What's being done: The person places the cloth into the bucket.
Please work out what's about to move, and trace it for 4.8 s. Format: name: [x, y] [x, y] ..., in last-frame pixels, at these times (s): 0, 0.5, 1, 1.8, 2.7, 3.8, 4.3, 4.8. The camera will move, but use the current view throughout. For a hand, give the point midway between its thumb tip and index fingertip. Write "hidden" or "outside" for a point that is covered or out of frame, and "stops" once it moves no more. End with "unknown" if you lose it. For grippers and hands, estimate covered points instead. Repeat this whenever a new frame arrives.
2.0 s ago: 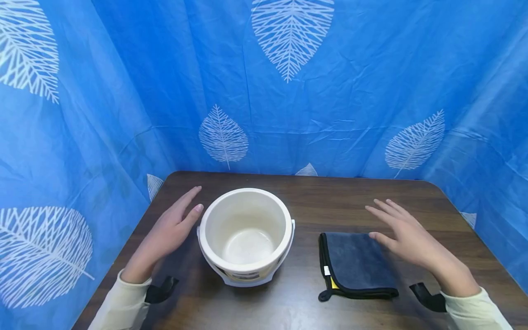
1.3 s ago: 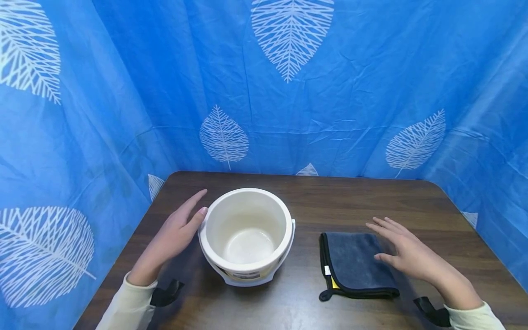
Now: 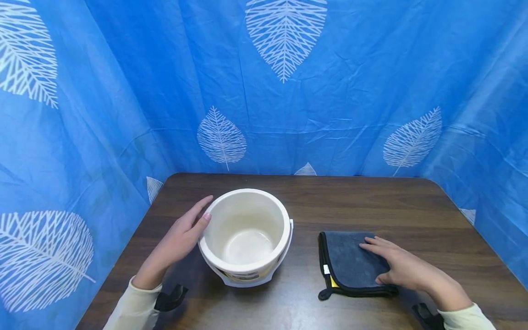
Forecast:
dark gray folded cloth: [357, 262] [357, 262] [356, 263] [355, 263] [352, 254] [351, 238] [350, 230] [349, 223]
right hand: [370, 267] [370, 268] [370, 270] [370, 268] [369, 257] [371, 241] [372, 233] [372, 225]

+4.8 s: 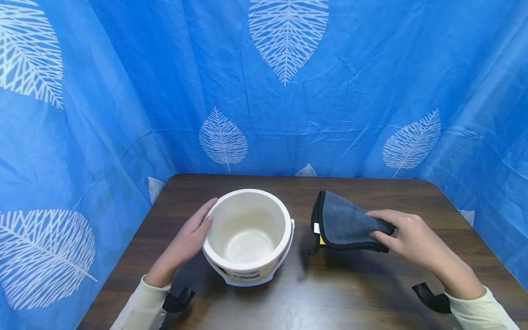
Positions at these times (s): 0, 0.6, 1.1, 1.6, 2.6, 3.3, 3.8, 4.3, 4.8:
dark gray folded cloth: [349, 223] [348, 217] [346, 211] [342, 206] [330, 201] [315, 200] [303, 202] [292, 204] [281, 208]
right hand: [372, 225] [370, 221] [369, 213] [364, 209] [353, 202] [340, 200] [328, 201] [317, 200] [305, 203]

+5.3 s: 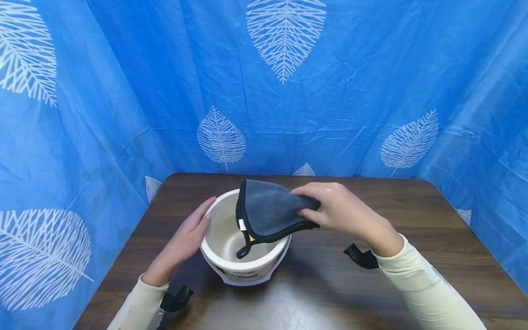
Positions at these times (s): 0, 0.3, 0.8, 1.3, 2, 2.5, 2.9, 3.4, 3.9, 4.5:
dark gray folded cloth: [273, 211] [268, 213] [260, 216] [255, 218] [255, 224] [255, 229] [254, 232] [254, 234] [257, 236] [258, 236]
right hand: [297, 205] [292, 206] [283, 207] [276, 208] [265, 210] [260, 214] [257, 217] [253, 221] [253, 225] [251, 229]

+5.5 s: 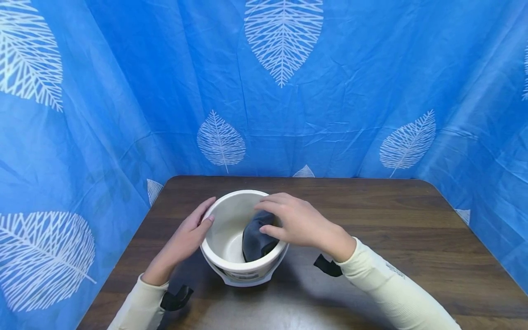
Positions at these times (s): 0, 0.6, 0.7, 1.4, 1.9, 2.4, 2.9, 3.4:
right hand: [259, 221] [267, 215] [269, 215] [279, 212] [288, 207] [293, 206] [299, 207] [305, 208]

